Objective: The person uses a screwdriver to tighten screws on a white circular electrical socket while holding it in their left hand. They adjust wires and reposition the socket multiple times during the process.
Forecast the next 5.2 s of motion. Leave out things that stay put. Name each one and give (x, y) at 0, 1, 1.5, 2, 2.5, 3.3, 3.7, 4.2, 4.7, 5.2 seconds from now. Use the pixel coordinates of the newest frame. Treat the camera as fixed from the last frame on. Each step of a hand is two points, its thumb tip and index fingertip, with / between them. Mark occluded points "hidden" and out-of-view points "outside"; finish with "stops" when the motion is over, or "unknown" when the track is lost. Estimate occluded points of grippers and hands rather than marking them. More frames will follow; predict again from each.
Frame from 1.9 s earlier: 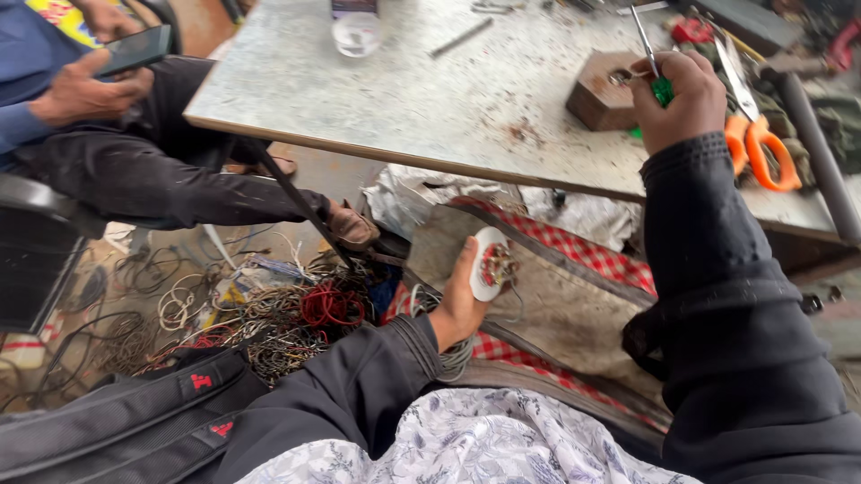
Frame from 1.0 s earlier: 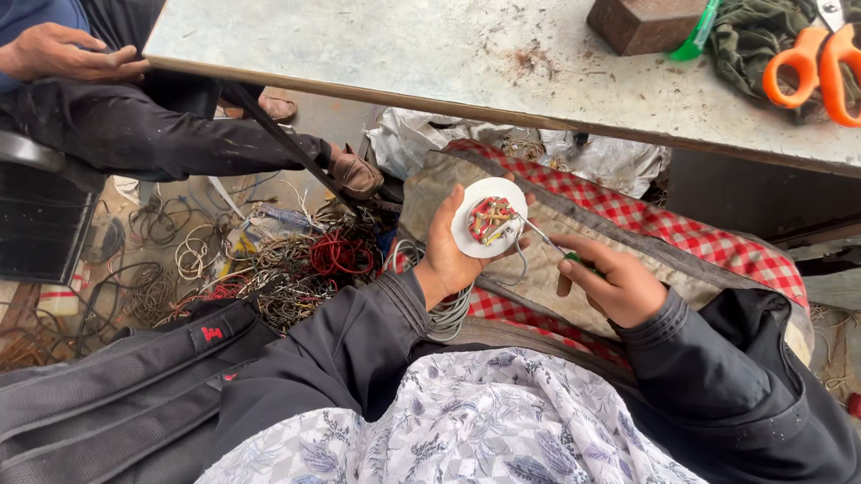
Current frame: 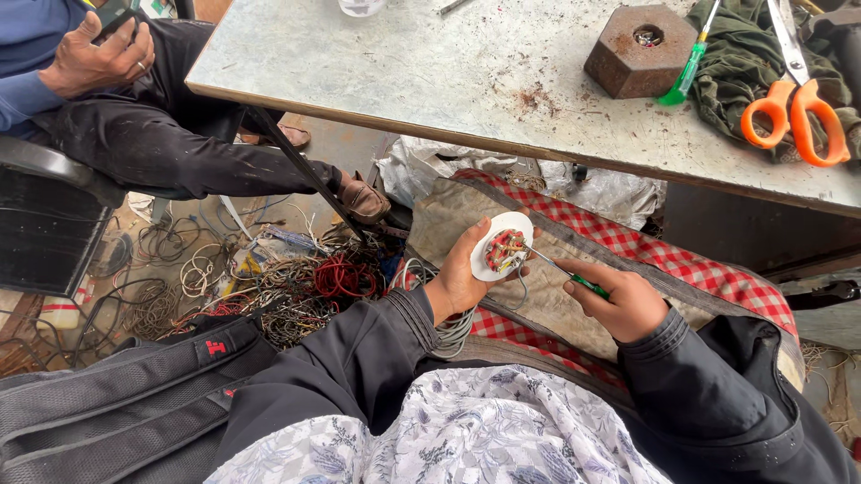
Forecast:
green-handled screwdriver: (568, 274) (551, 262) (554, 266) (570, 265) (572, 267) (569, 266) (571, 259) (563, 289) (572, 271) (551, 259)
white circular socket: (502, 246) (503, 247) (503, 251) (504, 249) (505, 248) (502, 247) (506, 249) (517, 268) (503, 249) (492, 243)
red terminal plate with wires: (506, 250) (509, 253) (512, 255) (510, 254) (512, 253) (510, 251) (512, 253) (521, 271) (505, 251) (494, 245)
left hand: (482, 216)/(523, 215) (494, 228)/(520, 221) (498, 228)/(526, 223) (498, 226)/(524, 218) (498, 224)/(525, 215) (496, 223)/(523, 216) (498, 224)/(527, 215) (502, 227)/(542, 244) (480, 215)/(524, 220) (464, 215)/(506, 210)
right hand: (567, 290)/(558, 263) (574, 290)/(560, 261) (571, 284)/(564, 263) (580, 282)/(580, 261) (573, 280)/(585, 261) (571, 279)/(573, 255) (590, 280)/(576, 255) (564, 289)/(561, 269) (563, 278)/(561, 267) (548, 269)/(550, 250)

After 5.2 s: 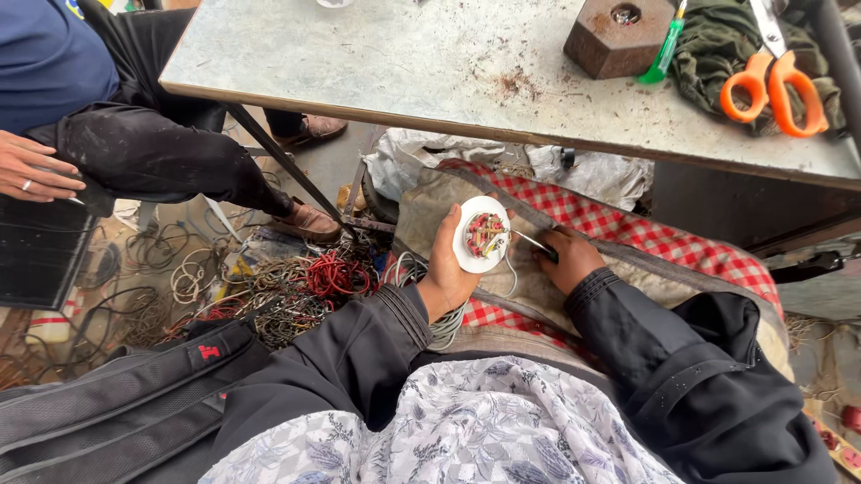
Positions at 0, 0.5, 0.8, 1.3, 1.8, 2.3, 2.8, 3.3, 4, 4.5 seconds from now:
green-handled screwdriver: (542, 247) (632, 35) (584, 161) (527, 249) (560, 230) (565, 260) (529, 257) (550, 241) (672, 56) (556, 227)
red terminal plate with wires: (484, 235) (492, 238) (489, 235) (492, 244) (499, 244) (517, 247) (521, 245) (517, 276) (513, 269) (511, 264)
right hand: (540, 258)/(541, 239) (630, 39)/(632, 30) (571, 165)/(575, 143) (508, 260)/(518, 234) (539, 240)/(543, 229) (556, 286)/(541, 274) (516, 273)/(523, 228) (525, 257)/(528, 253) (642, 68)/(649, 68) (527, 241)/(542, 203)

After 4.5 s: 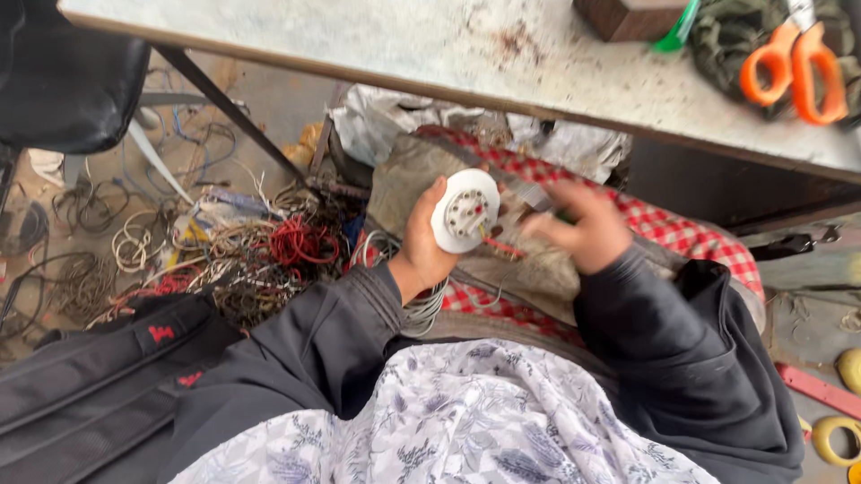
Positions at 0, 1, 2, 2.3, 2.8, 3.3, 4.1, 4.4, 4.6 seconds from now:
green-handled screwdriver: (554, 210) (537, 278) (531, 238) (517, 235) (526, 228) (533, 229) (542, 225) (537, 233) (539, 232)
white circular socket: (465, 211) (487, 214) (482, 214) (493, 221) (494, 223) (494, 229) (500, 212) stops
red terminal plate with wires: (503, 249) (474, 268) (500, 266) (519, 273) (508, 264) (502, 267) stops
left hand: (438, 177)/(483, 174) (451, 174)/(518, 174) (483, 196)/(497, 163) (504, 228)/(508, 175) (495, 223)/(495, 174) (492, 228)/(492, 181) (510, 239)/(512, 212) (505, 235)/(507, 209) (513, 242)/(514, 213)
right hand: (523, 225)/(540, 183) (521, 298)/(517, 264) (512, 254)/(514, 243) (514, 250)/(510, 252) (527, 245)/(516, 251) (512, 246)/(515, 232) (518, 238)/(533, 216) stops

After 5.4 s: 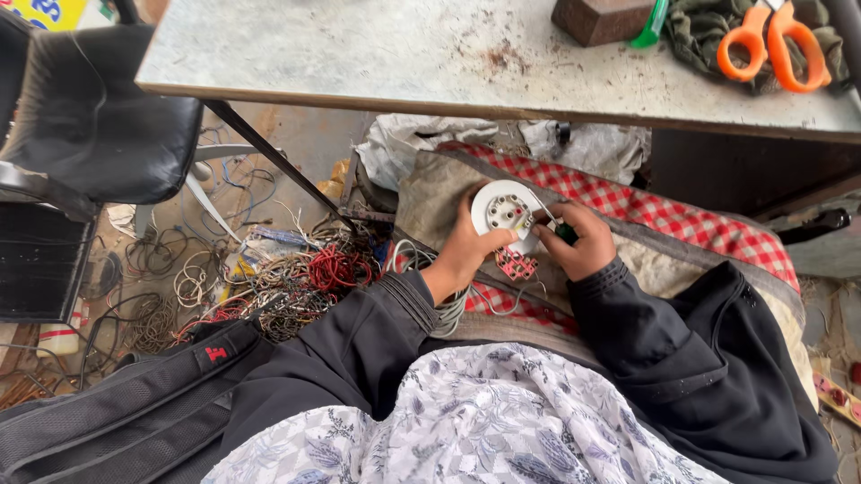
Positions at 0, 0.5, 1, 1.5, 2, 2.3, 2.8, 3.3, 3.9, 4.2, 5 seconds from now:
green-handled screwdriver: (556, 223) (550, 223) (548, 224) (527, 228) (517, 239) (523, 251) (524, 255) (523, 251) (521, 255) (520, 256) (528, 254)
left hand: (510, 237)/(488, 189) (525, 243)/(489, 173) (529, 247)/(503, 177) (513, 222)/(484, 175) (509, 224)/(497, 184) (507, 229)/(499, 187) (512, 238)/(498, 189) (501, 233)/(491, 186) (502, 230)/(490, 184) (510, 231)/(494, 184) (506, 234)/(502, 182)
right hand: (535, 232)/(544, 213) (531, 232)/(544, 213) (535, 235)/(545, 214) (541, 237)/(532, 219) (534, 244)/(525, 223) (529, 257)/(523, 237) (525, 251)/(528, 236) (536, 246)/(526, 228) (528, 247)/(522, 230) (526, 245)/(524, 225) (533, 245)/(527, 230)

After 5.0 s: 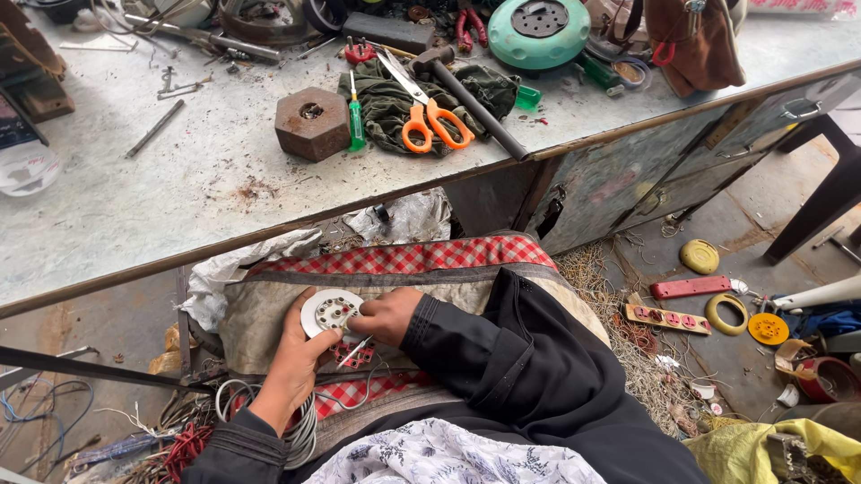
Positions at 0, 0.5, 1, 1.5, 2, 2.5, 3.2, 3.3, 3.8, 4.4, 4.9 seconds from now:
green-handled screwdriver: (365, 342) (361, 310) (358, 315) (367, 295) (370, 290) (365, 299) (358, 304) (359, 303) (346, 312) stops
white circular socket: (332, 315) (324, 309) (322, 312) (328, 310) (344, 300) (346, 301) (337, 299) (339, 303) (346, 316) (346, 332) (347, 332)
red terminal plate with wires: (354, 355) (355, 348) (355, 348) (347, 356) (353, 354) (341, 341) (327, 340) (326, 339) (327, 353) (331, 359) (329, 360)
left hand: (337, 333)/(316, 290) (345, 333)/(303, 288) (343, 331)/(305, 290) (336, 328)/(294, 289) (347, 329)/(331, 312) (351, 335)/(336, 327) (342, 329)/(337, 320) stops
right hand: (365, 331)/(353, 322) (352, 319)/(356, 303) (352, 323)/(354, 303) (349, 318)/(352, 295) (354, 310)/(356, 263) (353, 312)/(346, 267) (355, 317)/(335, 275) (355, 317)/(335, 278) (352, 316)/(346, 302) (348, 334)/(354, 313) (349, 326)/(352, 309)

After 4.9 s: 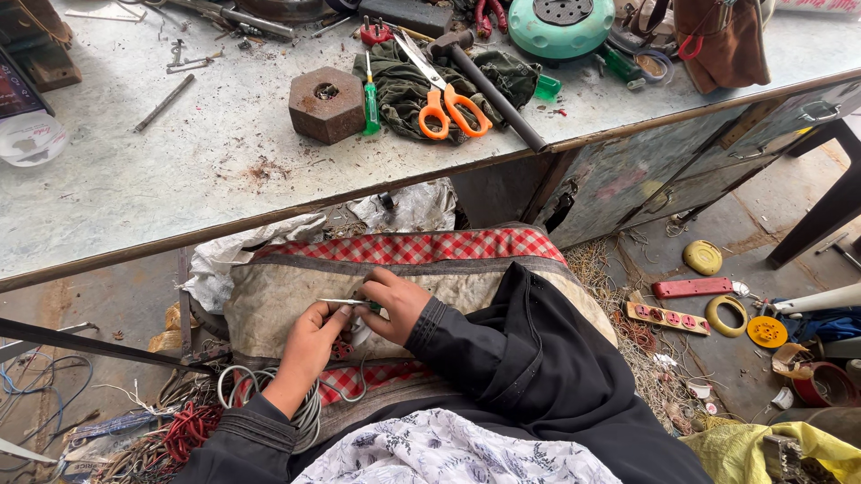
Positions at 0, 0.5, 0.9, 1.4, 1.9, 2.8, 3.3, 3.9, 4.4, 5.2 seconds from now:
green-handled screwdriver: (363, 304) (365, 313) (361, 300) (378, 277) (376, 273) (374, 292) (387, 271) (397, 267) (383, 294) (389, 283)
white circular socket: (359, 320) (358, 321) (364, 314) (356, 288) (347, 278) (346, 311) (356, 306) (377, 327) stops
red terminal plate with wires: (339, 347) (344, 349) (346, 343) (355, 327) (359, 319) (343, 351) (341, 340) (339, 327) (347, 321) (338, 308)
left hand: (345, 310)/(355, 310) (350, 314)/(353, 320) (349, 308)/(354, 314) (350, 296)/(359, 295) (358, 280)/(364, 283) (349, 316)/(347, 319) (353, 314)/(352, 315) (332, 301)/(347, 288) (360, 317)/(365, 300) (334, 309)/(338, 291)
right hand: (362, 314)/(366, 297) (364, 325)/(369, 301) (361, 326)/(362, 294) (377, 301)/(375, 269) (375, 292)/(375, 266) (369, 305)/(375, 291) (384, 293)/(384, 264) (385, 291)/(381, 272) (380, 304)/(379, 293) (382, 303)/(375, 278)

